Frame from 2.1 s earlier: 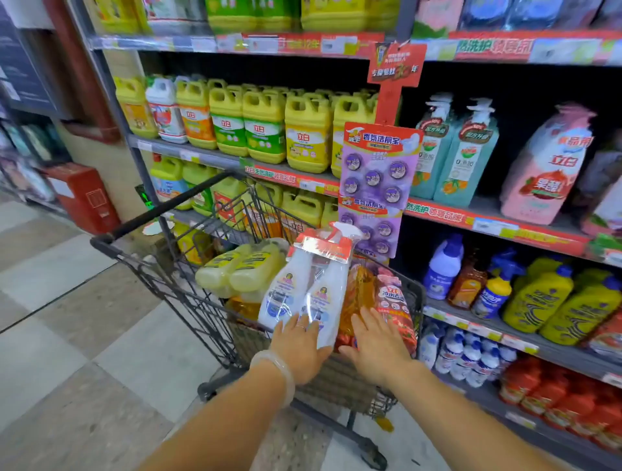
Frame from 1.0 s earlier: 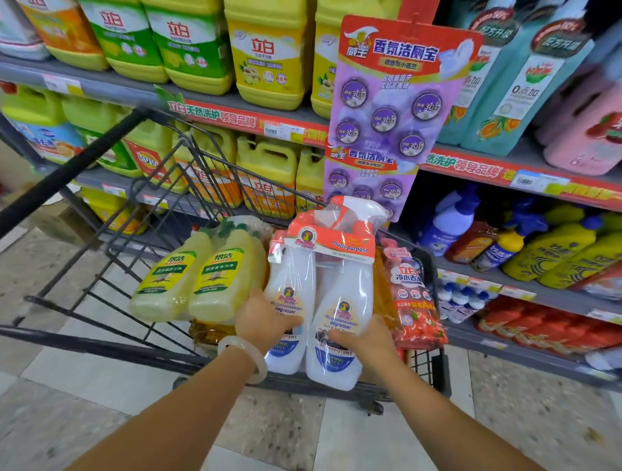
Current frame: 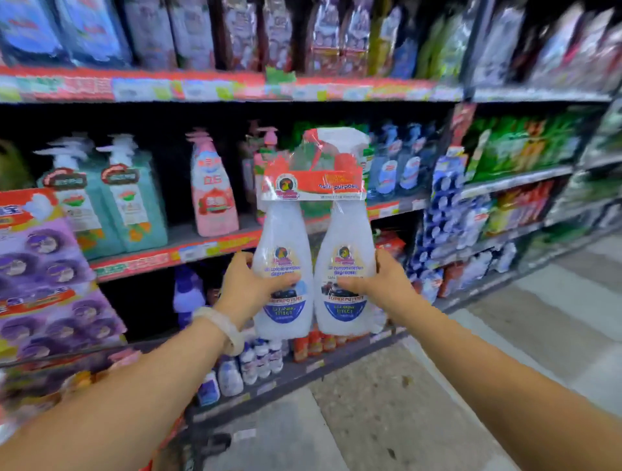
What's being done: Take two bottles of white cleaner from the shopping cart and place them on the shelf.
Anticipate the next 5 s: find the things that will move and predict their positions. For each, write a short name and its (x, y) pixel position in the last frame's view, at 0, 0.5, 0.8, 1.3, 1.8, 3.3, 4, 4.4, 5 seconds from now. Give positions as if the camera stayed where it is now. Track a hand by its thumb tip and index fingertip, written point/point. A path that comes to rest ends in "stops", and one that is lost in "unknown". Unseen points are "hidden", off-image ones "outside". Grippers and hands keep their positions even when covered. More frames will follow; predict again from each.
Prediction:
white spray cleaner twin pack: (315, 243) (550, 198) (573, 160) (575, 68) (555, 34) (542, 44) hidden hidden hidden
left hand: (295, 278)/(267, 262) (505, 231)/(467, 217) (536, 190)/(503, 178) (547, 92)/(523, 85) (533, 48)/(513, 45) (507, 80)/(492, 63) (431, 120)/(422, 107) (349, 242)/(325, 237) (162, 364)/(113, 371)
right hand: (335, 280)/(351, 261) (539, 240)/(552, 227) (564, 200)/(578, 187) (565, 99)/(572, 90) (538, 54)/(543, 41) (513, 67)/(525, 53) (430, 123)/(421, 105) (361, 229)/(339, 216) (169, 312)/(120, 308)

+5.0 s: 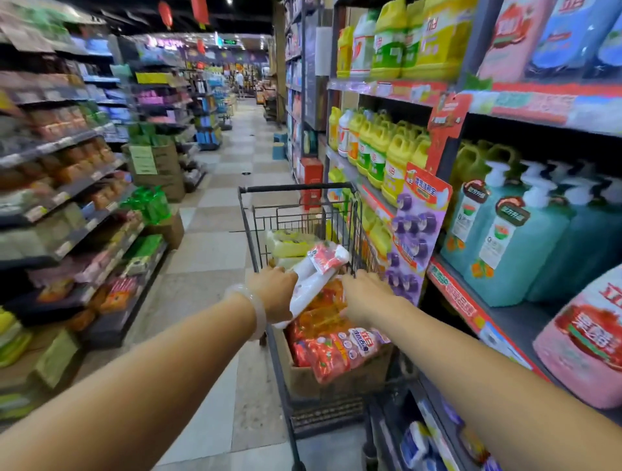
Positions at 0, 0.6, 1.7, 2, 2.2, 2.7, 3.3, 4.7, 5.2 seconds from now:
white spray cleaner twin pack: (315, 276) (309, 289) (371, 255) (512, 325) hidden hidden hidden hidden hidden
left hand: (293, 311)/(291, 283) (284, 280)/(286, 271) (338, 253)/(338, 247) (425, 318)/(438, 291) outside unknown
right hand: (345, 308)/(346, 274) (300, 297)/(321, 293) (369, 255)/(385, 252) (523, 370)/(571, 368) unknown

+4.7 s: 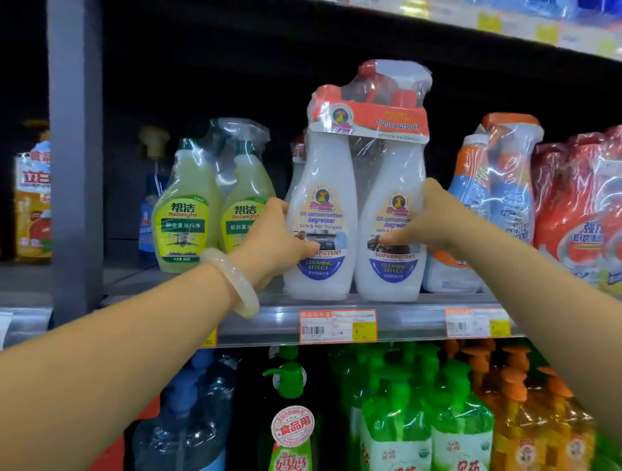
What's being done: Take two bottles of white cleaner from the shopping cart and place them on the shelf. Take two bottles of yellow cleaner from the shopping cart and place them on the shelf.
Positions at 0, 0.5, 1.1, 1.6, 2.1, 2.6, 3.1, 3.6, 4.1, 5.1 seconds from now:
left hand: (320, 246)/(297, 214) (328, 248)/(312, 220) (138, 324)/(138, 280) unknown
right hand: (374, 242)/(411, 199) (383, 239)/(430, 199) (151, 345)/(167, 275) unknown

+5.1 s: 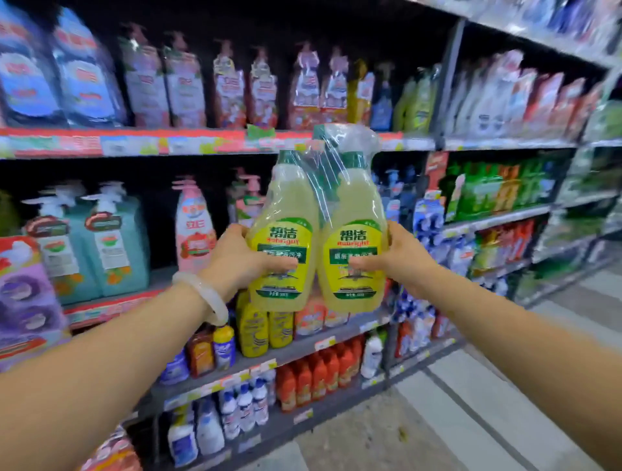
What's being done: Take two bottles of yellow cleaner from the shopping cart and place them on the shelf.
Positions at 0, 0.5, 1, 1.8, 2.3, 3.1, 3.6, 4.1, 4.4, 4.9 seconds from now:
yellow spray cleaner twin pack: (319, 228) (511, 200) (526, 135) (447, 93) (427, 105) (422, 106) (421, 107) (424, 100) stops
left hand: (301, 263)/(264, 238) (502, 217)/(464, 198) (504, 154)/(502, 145) (459, 105)/(433, 93) (443, 111)/(421, 102) (442, 120)/(425, 102) (440, 121)/(421, 105) (455, 123)/(454, 110) (421, 160)/(415, 142) (377, 293)/(352, 274)
right hand: (348, 264)/(360, 240) (537, 226)/(553, 202) (539, 153)/(556, 138) (466, 113)/(475, 101) (448, 118)/(453, 108) (442, 118)/(454, 102) (440, 121)/(456, 103) (459, 119)/(458, 106) (438, 149)/(435, 136) (373, 263)/(354, 257)

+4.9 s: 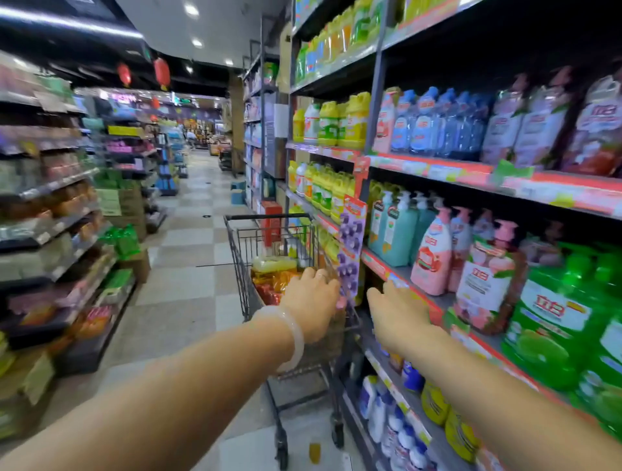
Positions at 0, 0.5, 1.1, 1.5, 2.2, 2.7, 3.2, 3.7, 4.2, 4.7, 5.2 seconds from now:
yellow spray cleaner twin pack: (275, 263) (275, 263) (275, 263) (274, 265) (274, 270) (288, 252) (320, 229) (364, 311) hidden hidden hidden
left hand: (323, 312)/(329, 282) (247, 283)/(253, 273) (254, 249)/(257, 243) (267, 254)/(268, 251) (268, 259)/(268, 263) (274, 244)/(276, 245) (297, 228)/(315, 227) (325, 293)/(376, 282) unknown
right hand: (381, 322)/(376, 298) (280, 297)/(281, 283) (276, 263)/(280, 256) (271, 260)/(286, 263) (266, 261)/(290, 269) (281, 246)/(304, 245) (299, 237)/(316, 214) (318, 337)/(350, 302) unknown

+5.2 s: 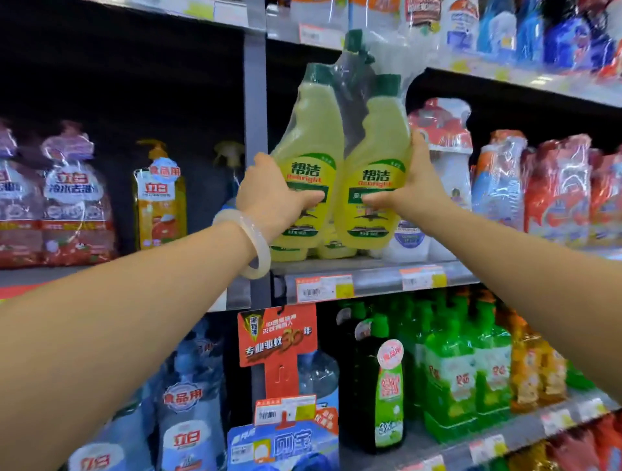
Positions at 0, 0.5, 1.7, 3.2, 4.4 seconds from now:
yellow spray cleaner twin pack: (342, 155) (344, 177) (331, 196) stops
left hand: (326, 190)/(281, 173) (330, 205)/(291, 178) (315, 250)/(285, 172) (305, 250)/(291, 179) (310, 251)/(293, 180)
right hand: (365, 202)/(397, 140) (353, 215)/(384, 160) (352, 240)/(375, 166) (361, 248)/(368, 189) (356, 253)/(363, 189)

